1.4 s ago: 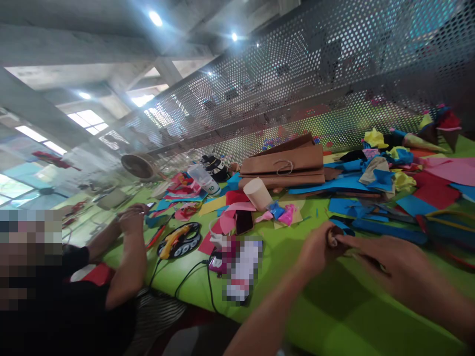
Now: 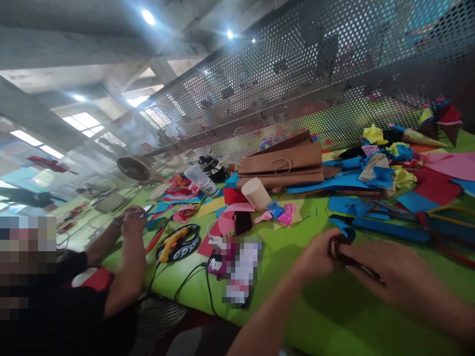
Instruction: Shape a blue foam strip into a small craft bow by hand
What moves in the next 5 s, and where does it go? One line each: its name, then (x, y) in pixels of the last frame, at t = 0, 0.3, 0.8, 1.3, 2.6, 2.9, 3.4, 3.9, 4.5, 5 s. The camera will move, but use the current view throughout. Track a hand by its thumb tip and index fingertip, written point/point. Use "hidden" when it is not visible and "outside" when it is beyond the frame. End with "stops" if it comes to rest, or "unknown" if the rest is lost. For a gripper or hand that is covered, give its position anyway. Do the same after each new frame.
brown paper cone: (335, 248) (333, 244) (334, 250) (327, 237) (313, 227) (321, 233) (312, 224) (326, 235) (325, 229) (325, 230)
blue foam strip: (345, 232) (344, 231) (345, 231) (339, 229) (337, 227) (338, 231) (337, 223) (339, 222) (342, 216) (338, 223)
left hand: (348, 268)/(346, 250) (352, 264)/(344, 248) (352, 269)/(342, 252) (342, 250)/(332, 241) (334, 238)/(327, 233) (325, 239)/(331, 227) (335, 228)/(324, 226) (331, 245)/(337, 214) (345, 244)/(336, 221) (341, 241)/(331, 226)

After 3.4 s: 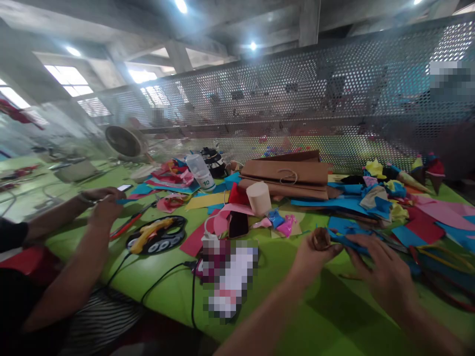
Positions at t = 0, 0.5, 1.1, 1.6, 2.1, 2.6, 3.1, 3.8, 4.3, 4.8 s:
brown paper cone: (321, 239) (331, 252) (329, 247) (329, 247) (337, 260) (338, 261) (335, 259) (331, 261) (325, 265) (323, 251)
blue foam strip: (346, 242) (346, 241) (350, 237) (345, 243) (346, 247) (343, 246) (338, 242) (339, 249) (338, 252) (338, 248)
left hand: (345, 247)/(331, 244) (335, 264)/(344, 233) (348, 265)/(340, 240) (345, 262)/(336, 245) (365, 283)/(351, 255) (344, 251)/(347, 247) (343, 252)/(343, 248) (339, 249)/(337, 245) (337, 248)/(338, 245) (350, 263)/(339, 245)
right hand: (352, 250)/(348, 239) (344, 257)/(342, 255) (354, 248)/(355, 245) (350, 254)/(351, 259) (343, 258)/(346, 263) (347, 264)/(339, 263) (347, 262)/(339, 264) (350, 262)/(340, 266) (346, 268)/(341, 269) (341, 264)/(334, 267)

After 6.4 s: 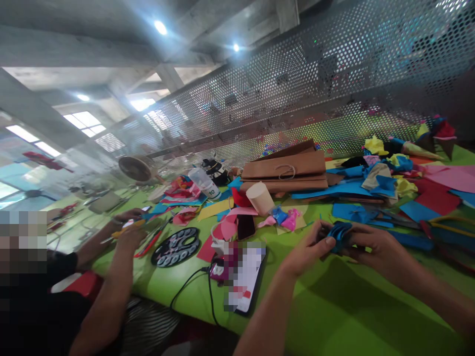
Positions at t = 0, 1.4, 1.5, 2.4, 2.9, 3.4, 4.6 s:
brown paper cone: (324, 235) (323, 247) (323, 247) (322, 247) (322, 232) (321, 233) (318, 235)
left hand: (336, 239)/(334, 235) (329, 235)/(332, 233) (328, 235)/(332, 234) (325, 231)/(329, 231) (337, 238)/(335, 224) (336, 236)/(336, 226) (336, 242)/(334, 228)
right hand: (339, 250)/(336, 254) (342, 248)/(342, 253) (341, 248)/(341, 253) (340, 250)/(340, 255) (342, 241)/(344, 247) (342, 243)/(341, 247) (343, 246)/(336, 248)

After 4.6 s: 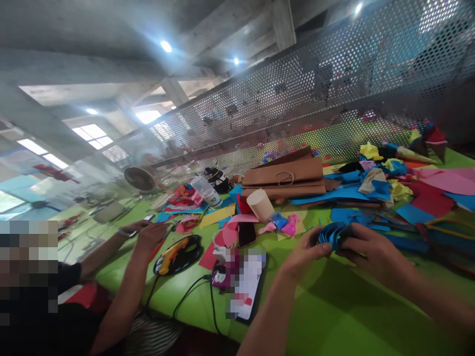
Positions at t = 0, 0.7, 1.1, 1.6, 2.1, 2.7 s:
blue foam strip: (334, 235) (332, 238) (340, 232) (344, 233) (339, 231) (336, 229)
left hand: (332, 246)/(331, 232) (343, 266)/(338, 239) (331, 251)/(339, 234) (336, 253)/(341, 229) (333, 247)/(339, 232) (335, 244)/(340, 236)
right hand: (341, 249)/(334, 252) (341, 251)/(331, 248) (345, 240)/(336, 240) (346, 238)/(339, 236) (344, 244)/(346, 239) (346, 238)/(344, 236)

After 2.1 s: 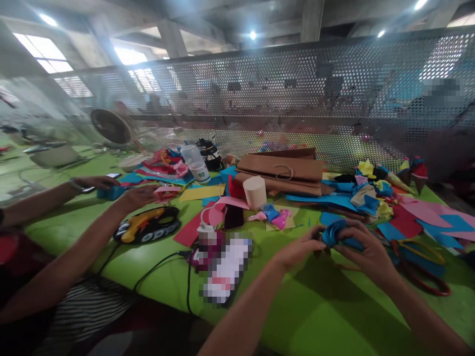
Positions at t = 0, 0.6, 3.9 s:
left hand: (327, 247)/(332, 235) (328, 244)/(332, 238) (323, 235)/(336, 231)
right hand: (335, 246)/(338, 242) (339, 241)/(338, 239) (385, 274)/(382, 284)

